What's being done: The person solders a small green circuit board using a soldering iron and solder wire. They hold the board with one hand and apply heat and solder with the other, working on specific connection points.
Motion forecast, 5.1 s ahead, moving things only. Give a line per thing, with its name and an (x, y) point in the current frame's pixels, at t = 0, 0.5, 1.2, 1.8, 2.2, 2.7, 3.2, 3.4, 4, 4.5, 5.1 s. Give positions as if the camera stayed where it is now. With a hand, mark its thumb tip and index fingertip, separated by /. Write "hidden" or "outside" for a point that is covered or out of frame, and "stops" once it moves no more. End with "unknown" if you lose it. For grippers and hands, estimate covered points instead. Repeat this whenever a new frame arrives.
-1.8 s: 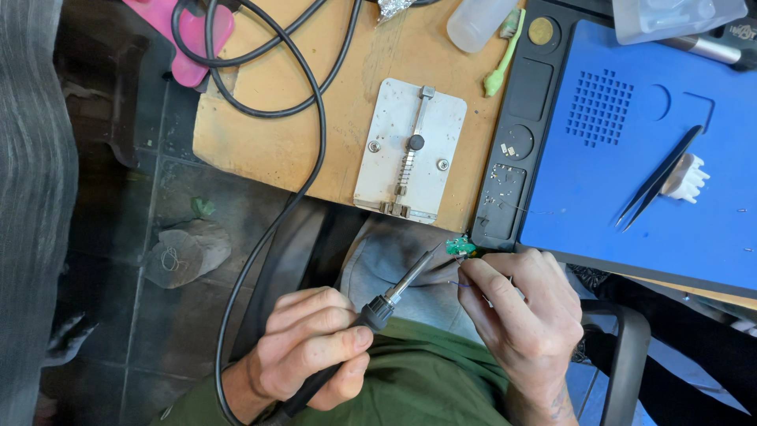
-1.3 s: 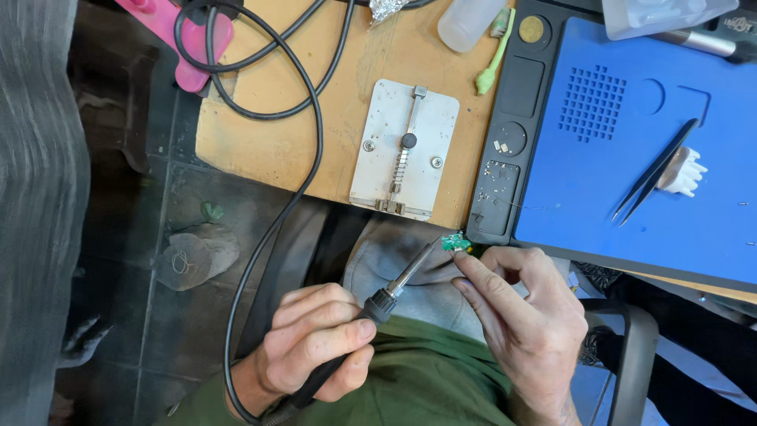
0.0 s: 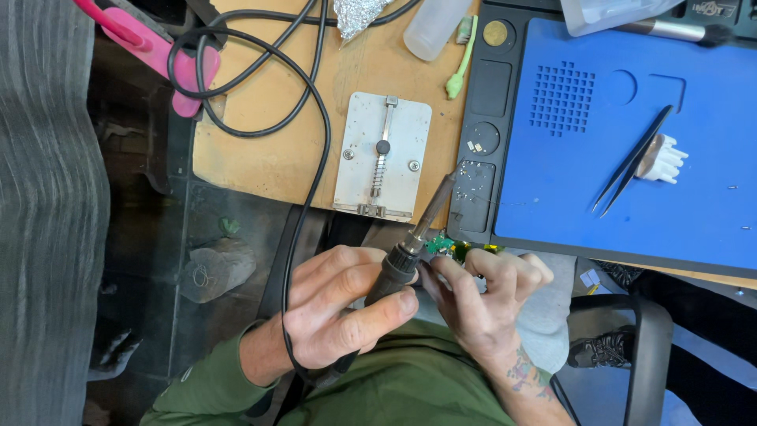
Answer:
black-handled soldering iron: (401, 264) (403, 267) (430, 253) (441, 234) (444, 221) (439, 218) (388, 290) (387, 305) (423, 251) (420, 252) (414, 253)
small green circuit board: (442, 246) (442, 242) (445, 242) (451, 242) (455, 241) (451, 238) (435, 235) (437, 236) (444, 234) (440, 229) (433, 229)
left hand: (407, 302)/(410, 296) (393, 320)/(409, 300) (416, 298)/(437, 284) (434, 272)/(452, 259) (436, 255)/(456, 247) (429, 255)/(451, 245) (380, 334)/(372, 314) (374, 348)/(365, 332) (431, 304)/(435, 276) (429, 302)/(430, 277) (431, 312)/(426, 278)
right hand: (418, 265)/(436, 261) (424, 259)/(436, 261) (436, 278)/(445, 273) (460, 265)/(459, 263) (458, 251)/(460, 259) (456, 250)/(460, 259) (453, 242)/(464, 255) (454, 244)/(480, 259) (455, 244)/(472, 260) (443, 253)/(453, 260) (452, 233)/(465, 253)

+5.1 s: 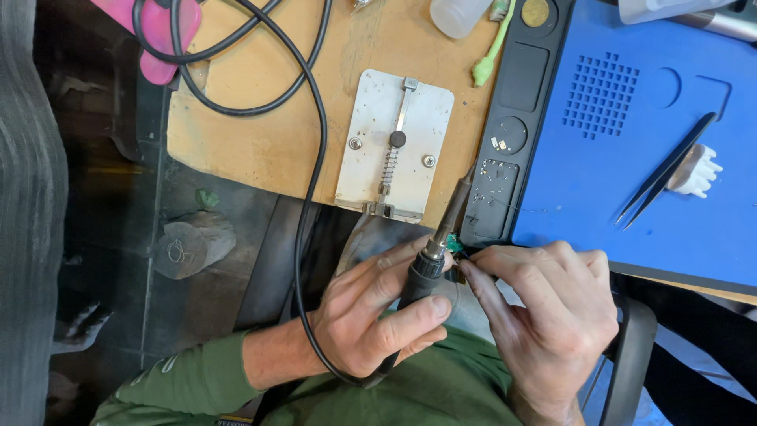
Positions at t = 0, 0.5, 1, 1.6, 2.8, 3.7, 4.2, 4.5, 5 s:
black-handled soldering iron: (427, 269) (431, 277) (429, 280) (408, 322) stops
left hand: (442, 336)/(441, 301) (445, 333)/(444, 313) (442, 340)/(442, 313) (384, 387)/(402, 360) (390, 399)/(404, 365) (389, 394)/(406, 366) (391, 395)/(405, 367) (393, 399)/(407, 367) (391, 402)/(405, 367)
right hand: (469, 248)/(482, 270) (466, 252)/(496, 270) (469, 260)/(498, 259) stops

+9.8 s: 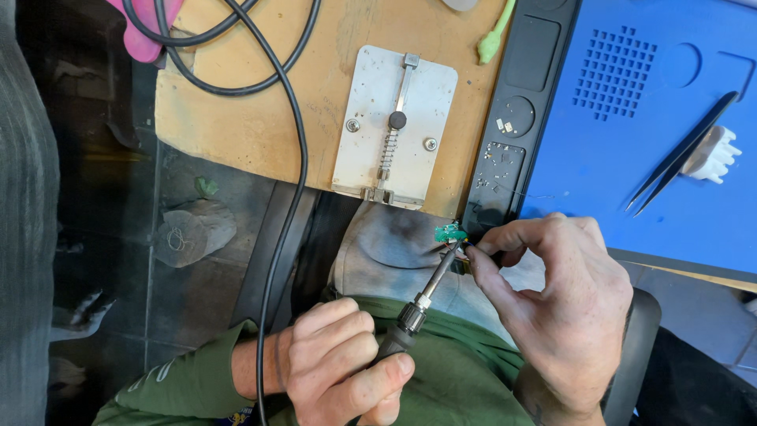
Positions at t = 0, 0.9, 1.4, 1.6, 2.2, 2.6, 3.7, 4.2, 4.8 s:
black-handled soldering iron: (410, 318) (412, 316) (411, 317) (412, 316) (412, 316) (413, 315) (408, 322) (391, 318) (385, 313)
left hand: (387, 393)/(402, 360) (388, 384)/(400, 357) (388, 386)/(400, 358) (389, 394)/(403, 359) (392, 394)/(403, 359) (390, 387)/(402, 359) (383, 379)/(397, 363) (363, 376)/(375, 363) (361, 374)/(368, 359)

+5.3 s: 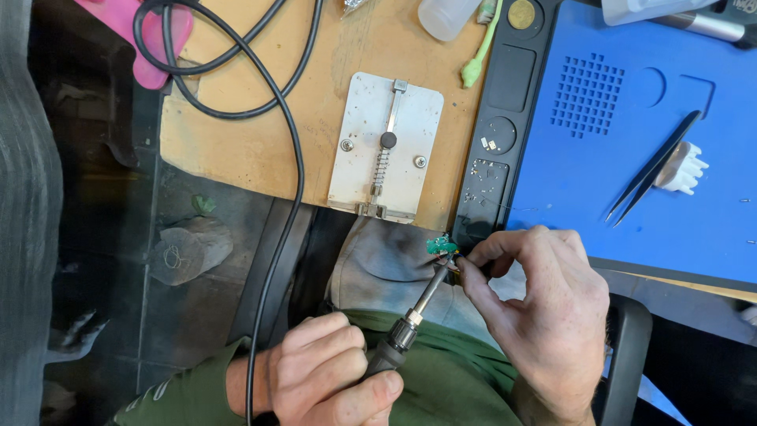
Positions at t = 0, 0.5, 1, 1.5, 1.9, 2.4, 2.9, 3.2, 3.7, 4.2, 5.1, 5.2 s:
black-handled soldering iron: (401, 335) (407, 326) (407, 328) (410, 330) (407, 339) (421, 349) stops
left hand: (388, 395)/(390, 378) (385, 387)/(400, 368) (385, 391)/(403, 370) (388, 395)/(406, 373) (392, 412)/(401, 383) (408, 413)/(421, 395) (409, 416)/(426, 386) (410, 414)/(424, 382) (410, 414)/(424, 382) (410, 411)/(424, 383) (411, 424)/(424, 387) (409, 423)/(426, 388)
right hand: (466, 254)/(482, 262) (463, 253)/(481, 260) (463, 255)/(481, 262) (464, 255)/(482, 261) (467, 255)/(481, 261) (465, 256)/(484, 263) (466, 258)/(484, 262) (463, 259)/(483, 262) (465, 257)/(483, 260) (459, 254)/(478, 246) (459, 255)/(478, 251) (459, 256)/(478, 252)

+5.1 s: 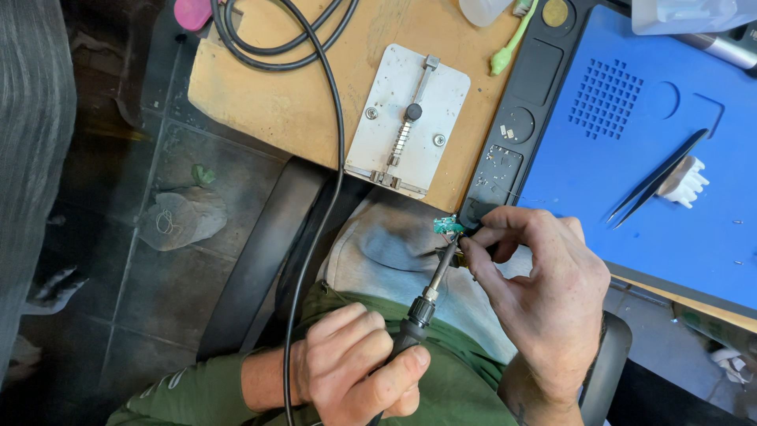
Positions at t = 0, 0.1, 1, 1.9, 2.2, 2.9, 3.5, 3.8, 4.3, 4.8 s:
left hand: (405, 387)/(422, 354) (403, 386)/(424, 355) (404, 378)/(421, 349) (406, 373)/(421, 344) stops

